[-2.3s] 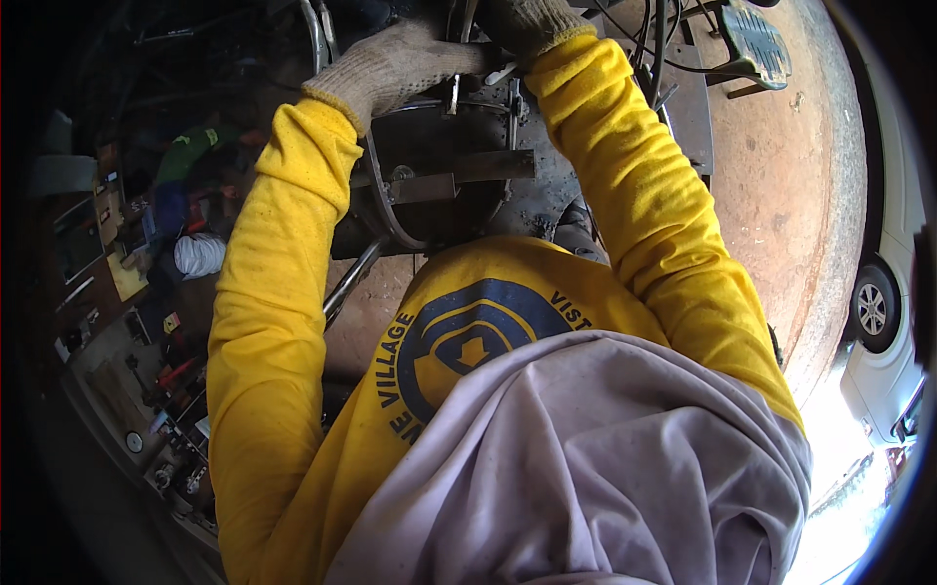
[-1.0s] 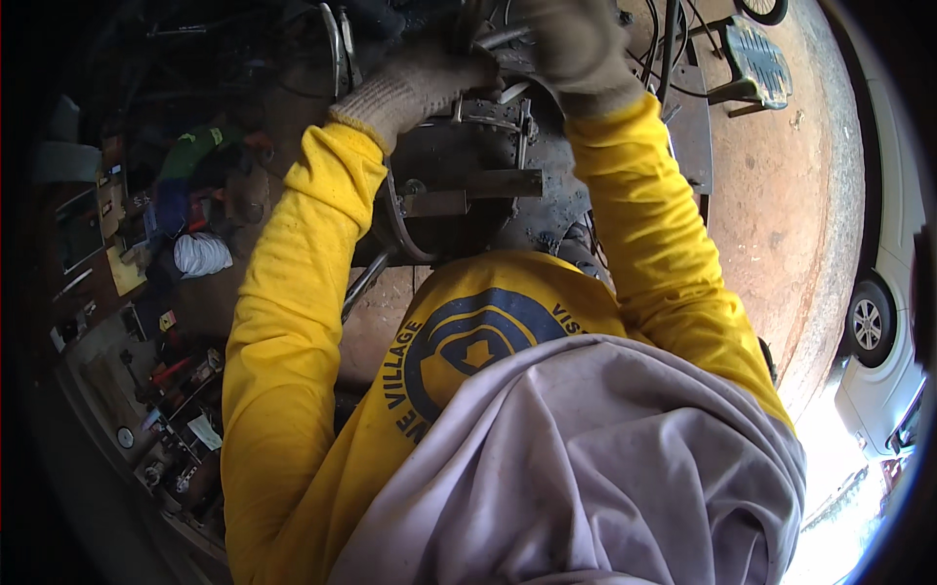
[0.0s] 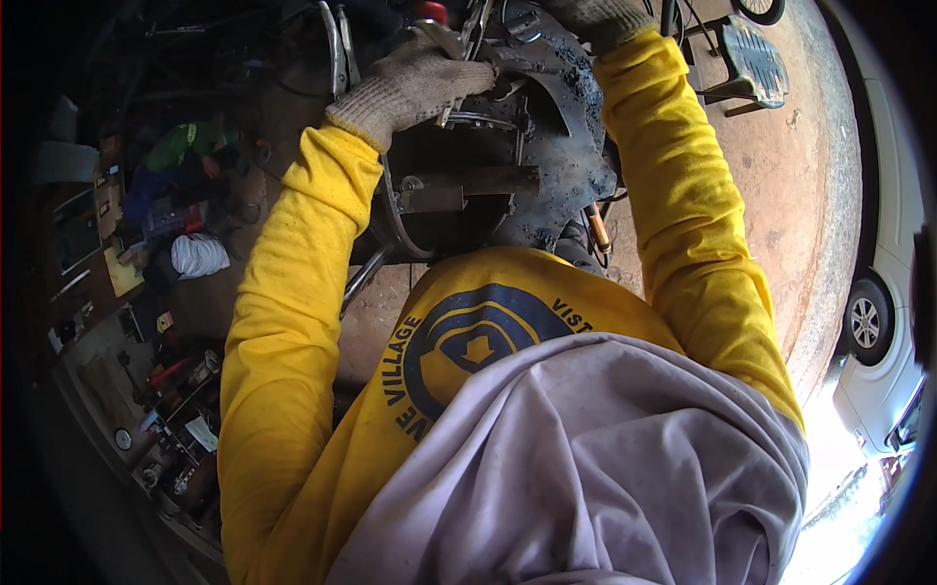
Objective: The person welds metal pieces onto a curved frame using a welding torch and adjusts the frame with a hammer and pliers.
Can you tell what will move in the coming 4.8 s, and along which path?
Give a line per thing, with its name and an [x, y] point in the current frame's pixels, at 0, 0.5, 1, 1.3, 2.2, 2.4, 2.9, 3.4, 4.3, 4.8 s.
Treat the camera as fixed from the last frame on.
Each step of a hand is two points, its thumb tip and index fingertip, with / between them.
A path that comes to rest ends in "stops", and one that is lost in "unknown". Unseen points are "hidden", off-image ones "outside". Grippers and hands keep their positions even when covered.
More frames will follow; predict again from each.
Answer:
silver locking pliers: [468, 37] [468, 41] [470, 62] [479, 44] [477, 47] [475, 47] [477, 41] stops
left hand: [473, 91]/[475, 79] [467, 81]/[489, 65] [485, 78]/[479, 58] [503, 82]/[484, 45] [453, 72]/[483, 68] [453, 79]/[476, 69] [447, 72]/[475, 61] [450, 71]/[486, 61] [497, 63]/[477, 58] [494, 62]/[469, 56]
right hand: outside outside [439, 25]/outside outside [455, 21]/outside [475, 48]/outside outside outside outside outside

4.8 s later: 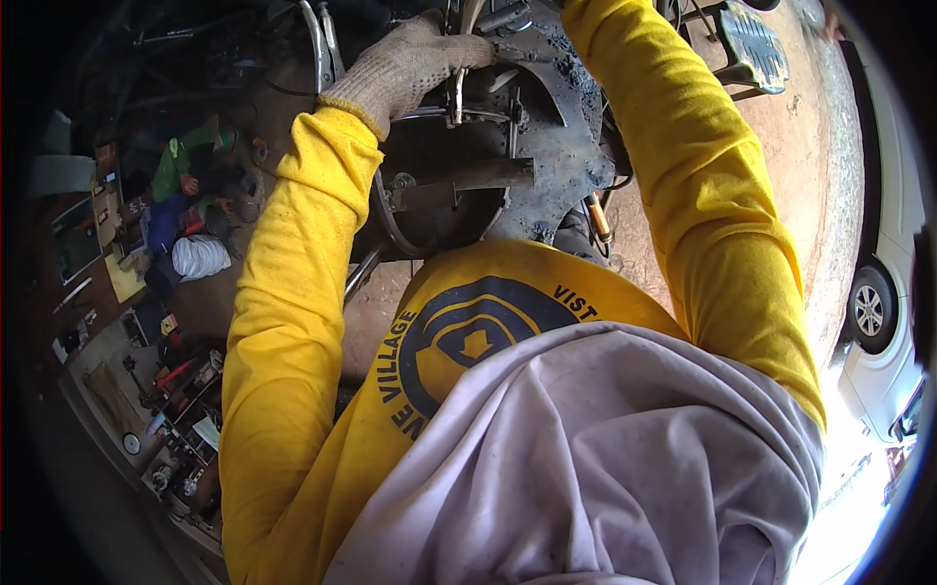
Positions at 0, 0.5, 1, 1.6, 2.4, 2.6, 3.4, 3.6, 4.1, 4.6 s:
silver locking pliers: [464, 26] [473, 24] [472, 26] [459, 62] stops
metal-handled hammer: hidden hidden hidden [490, 26] [490, 26] [490, 26] [490, 26] [474, 26] [497, 12] [584, 144]
left hand: [487, 51]/[462, 46] [479, 58]/[478, 47] [425, 53]/[461, 45] [403, 74]/[426, 66] [398, 132]/[412, 117] [383, 121]/[402, 98] [397, 140]/[405, 85] [395, 140]/[404, 87] [402, 141]/[404, 88] [413, 129]/[405, 91]
right hand: outside outside outside [622, 21]/[592, 6] [603, 160]/[609, 131] [603, 165]/[603, 137] [529, 47]/[526, 19] [480, 39]/[469, 24] [522, 12]/outside [625, 189]/[623, 156]

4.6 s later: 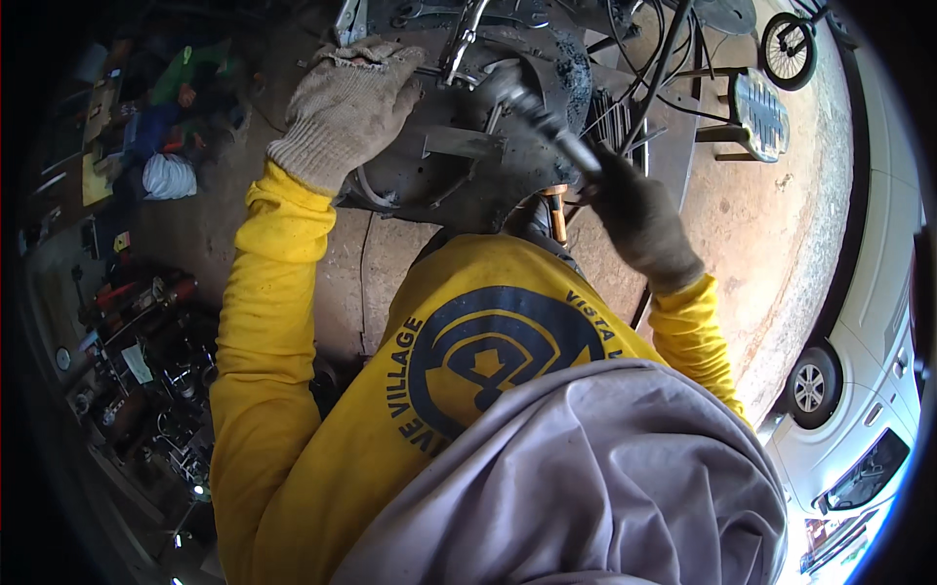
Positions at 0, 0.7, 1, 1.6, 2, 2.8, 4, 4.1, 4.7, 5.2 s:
metal-handled hammer: [556, 132] [539, 148] [549, 142] [538, 153] [540, 163] [554, 155] [589, 173] [589, 168] [597, 163] [609, 180]
left hand: [407, 86]/[412, 52] [412, 82]/[414, 56] [412, 80]/[415, 53] [412, 78]/[419, 51] [413, 79]/[419, 52] [413, 80]/[417, 51] [374, 88]/[393, 40] [355, 82]/[372, 34] [383, 103]/[387, 55] [326, 63]/[377, 52]
right hand: [587, 188]/[593, 160] [605, 193]/[594, 150] [607, 185]/[587, 135] [619, 170]/[591, 139] [612, 182]/[589, 145] [617, 182]/[600, 144] [608, 235]/[615, 200] [610, 236]/[617, 201] [613, 226]/[622, 196] [616, 236]/[626, 214]

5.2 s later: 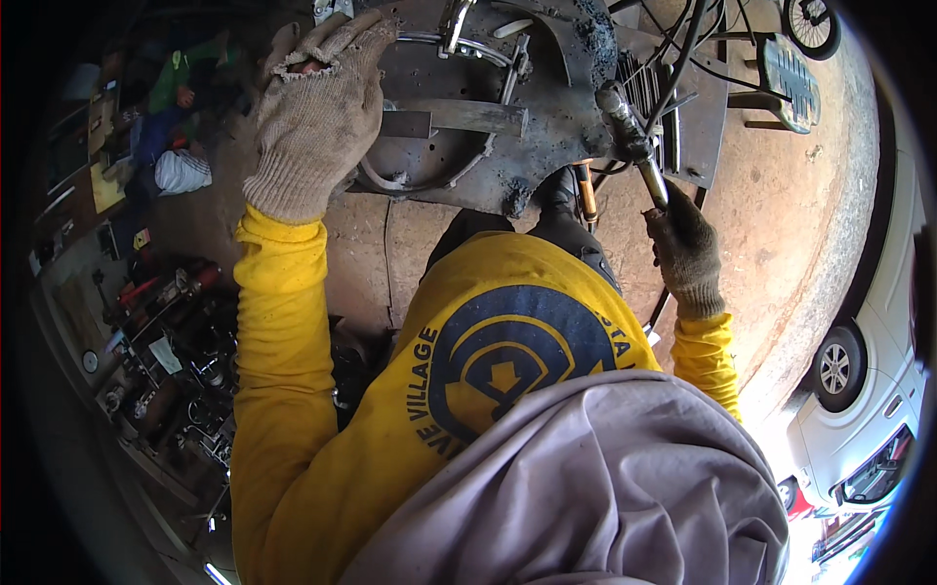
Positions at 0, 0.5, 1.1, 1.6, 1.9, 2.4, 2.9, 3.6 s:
metal-handled hammer: [641, 152] [610, 155] [561, 153] [553, 150] [559, 148] [539, 152] [567, 106] [595, 96]
left hand: [309, 45]/[366, 24] [374, 62]/[401, 17] [410, 70]/[415, 21] [418, 71]/[414, 20] stops
right hand: [650, 212]/[659, 187] [621, 231]/[605, 208] [563, 218]/[553, 197] [544, 210]/[540, 193] [546, 210]/[547, 185] [542, 213]/[544, 185] [563, 167]/[556, 144] [574, 176]/[576, 136]

